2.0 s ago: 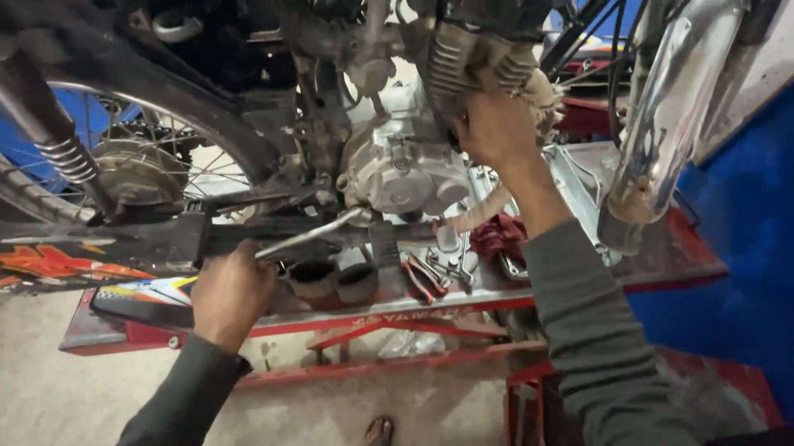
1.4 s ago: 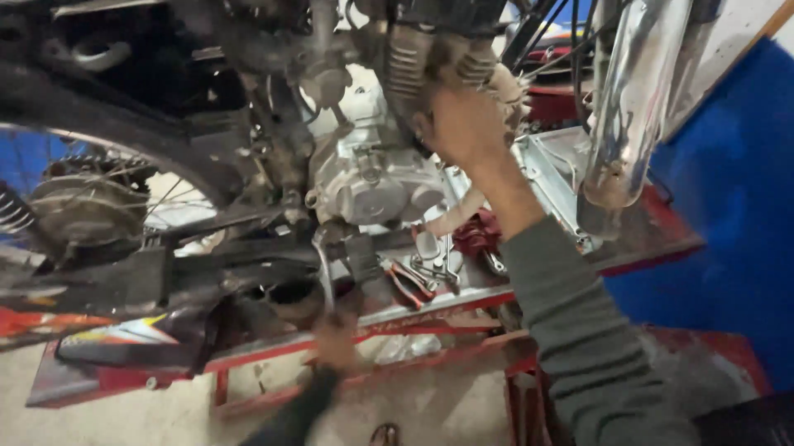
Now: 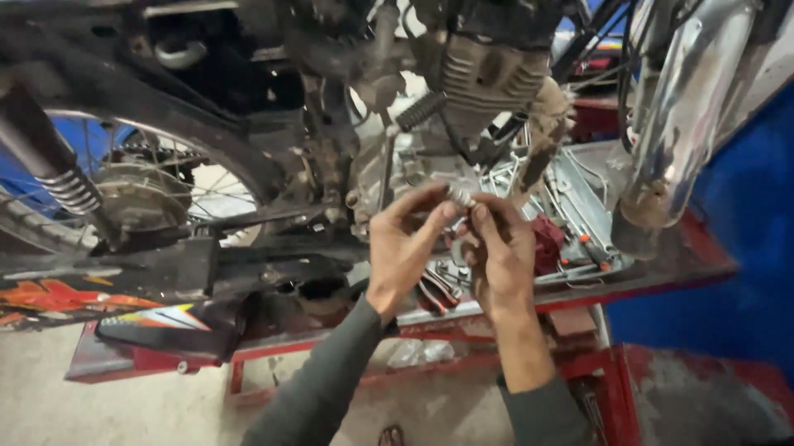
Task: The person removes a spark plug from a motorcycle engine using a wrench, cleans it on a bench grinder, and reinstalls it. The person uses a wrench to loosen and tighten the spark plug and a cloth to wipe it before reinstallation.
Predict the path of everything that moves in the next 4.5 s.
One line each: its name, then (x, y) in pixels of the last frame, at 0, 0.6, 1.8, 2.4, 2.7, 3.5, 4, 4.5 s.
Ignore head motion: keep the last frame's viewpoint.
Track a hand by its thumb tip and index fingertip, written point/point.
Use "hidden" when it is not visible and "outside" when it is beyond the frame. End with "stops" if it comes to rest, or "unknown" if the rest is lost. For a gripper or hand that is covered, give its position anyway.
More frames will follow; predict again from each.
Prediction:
spark plug: (460, 197) (488, 193) (561, 206) (509, 191) (488, 167) (524, 226) (495, 261) hidden
left hand: (456, 202)/(446, 181) (497, 191)/(492, 173) (568, 209)/(556, 196) (602, 355)/(617, 296) (633, 377)/(679, 339) (538, 252)/(516, 236) (501, 259)/(499, 256) (510, 272)/(509, 271)
right hand: (479, 202)/(475, 194) (493, 203)/(503, 195) (562, 227)/(566, 220) (500, 197)/(501, 192) (487, 172)/(490, 160) (524, 242)/(525, 229) (520, 240)/(526, 219) (525, 252)/(523, 237)

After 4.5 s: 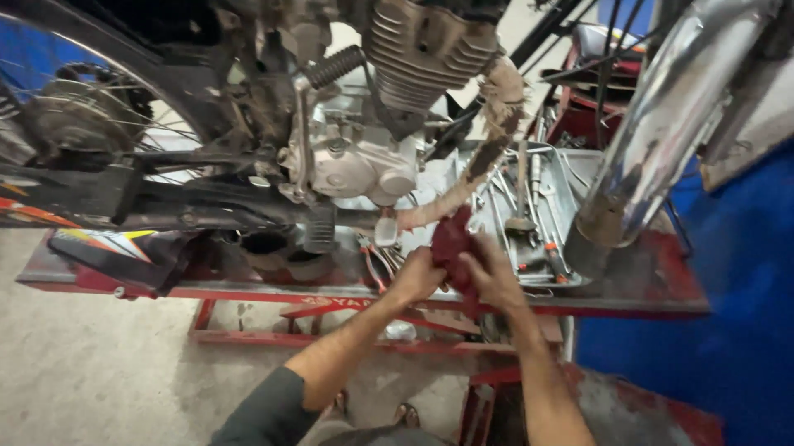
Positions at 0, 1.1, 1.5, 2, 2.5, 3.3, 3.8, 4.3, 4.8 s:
spark plug: hidden hidden hidden hidden (404, 255) (401, 240) (134, 306) outside outside
dark red cloth: (457, 251) (426, 302) (432, 314) (436, 312) (444, 262) (409, 276) (409, 276) hidden hidden
left hand: (449, 266)/(450, 265) (420, 299)/(413, 304) (407, 293)/(406, 293) (409, 291)/(410, 287) (409, 260)/(409, 263) (401, 252)/(408, 229) (143, 320)/(154, 289) outside outside
right hand: (466, 248)/(470, 233) (440, 297)/(438, 288) (437, 277)/(428, 290) (438, 271)/(425, 283) (459, 239)/(456, 247) (414, 253)/(412, 233) (153, 316)/(144, 294) outside outside

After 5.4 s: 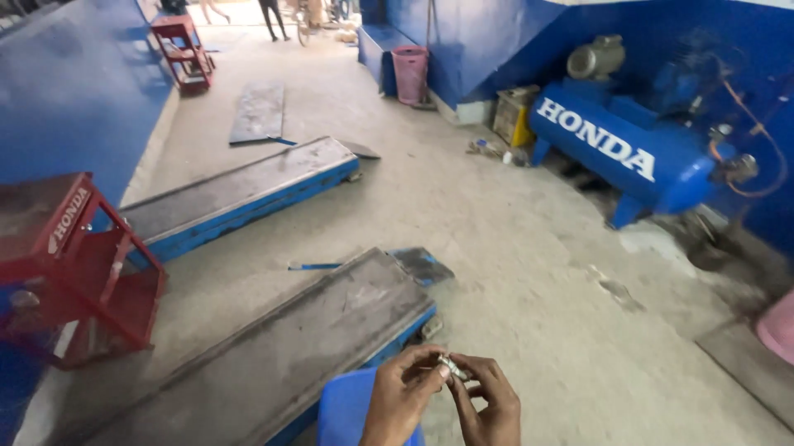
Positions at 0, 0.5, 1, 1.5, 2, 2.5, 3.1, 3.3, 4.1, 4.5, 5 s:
spark plug: (452, 367) (494, 209) (506, 106) (463, 62) (426, 39) (382, 19) (342, 6) outside outside outside outside
left hand: (444, 366)/(447, 355) (488, 195)/(487, 199) (503, 102)/(498, 102) (463, 58)/(461, 60) (425, 35)/(424, 39) (382, 16)/(381, 20) (342, 4)/(341, 7) outside outside outside outside
right hand: (450, 374)/(448, 358) (492, 214)/(489, 213) (508, 107)/(503, 111) (465, 66)/(462, 66) (426, 39)/(424, 41) (383, 22)/(382, 23) (343, 7)/(344, 9) (326, 2)/(326, 4) outside outside outside

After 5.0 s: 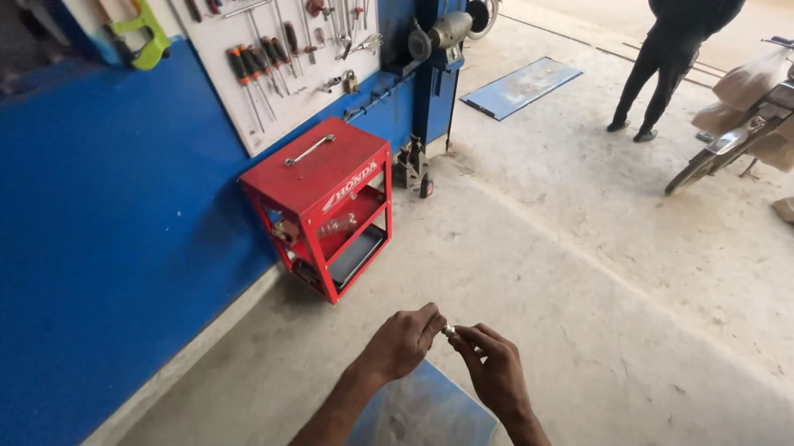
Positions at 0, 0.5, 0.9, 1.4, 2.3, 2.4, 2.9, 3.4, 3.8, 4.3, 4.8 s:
spark plug: (448, 331) (493, 145) (499, 80) (495, 39) (481, 23) (480, 24) (492, 27) stops
left hand: (442, 318)/(430, 333) (489, 133)/(483, 148) (494, 73)/(491, 88) (491, 34)/(490, 46) (452, 55)/(459, 62) (453, 57)/(457, 64) (450, 61)/(449, 67) (493, 23)/(489, 27) stops
right hand: (454, 338)/(447, 334) (497, 145)/(496, 142) (502, 82)/(501, 75) (497, 39)/(496, 39) (485, 23)/(482, 25) (484, 24)/(481, 28) (495, 27)/(493, 30) (501, 23)/(499, 28) stops

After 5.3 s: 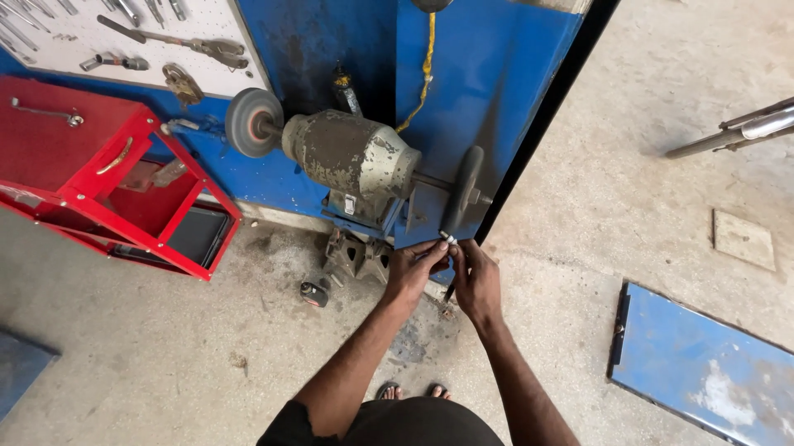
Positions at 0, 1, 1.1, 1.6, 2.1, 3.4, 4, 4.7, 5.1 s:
right hand: (453, 247)/(450, 255) (457, 235)/(444, 249) (460, 237)/(447, 255) (462, 231)/(452, 260) (456, 231)/(447, 262) (470, 242)/(461, 272) (467, 238)/(462, 271) stops

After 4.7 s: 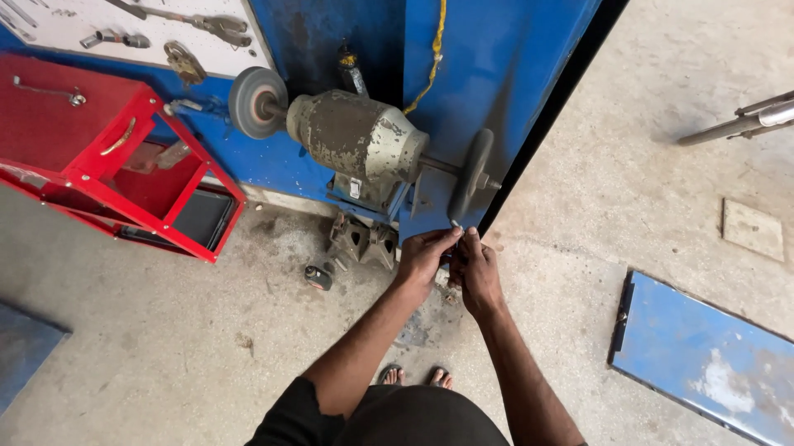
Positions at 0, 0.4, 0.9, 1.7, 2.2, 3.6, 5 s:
left hand: (467, 230)/(462, 234) (466, 228)/(458, 235) (471, 231)/(460, 239) (462, 230)/(460, 234) (465, 230)/(461, 233) (459, 237)/(458, 235) (450, 234)/(454, 240)
right hand: (472, 224)/(465, 259) (469, 224)/(464, 257) (472, 229)/(467, 261) (467, 230)/(455, 259) (468, 229)/(457, 259) (452, 244)/(439, 255) (438, 237)/(429, 249)

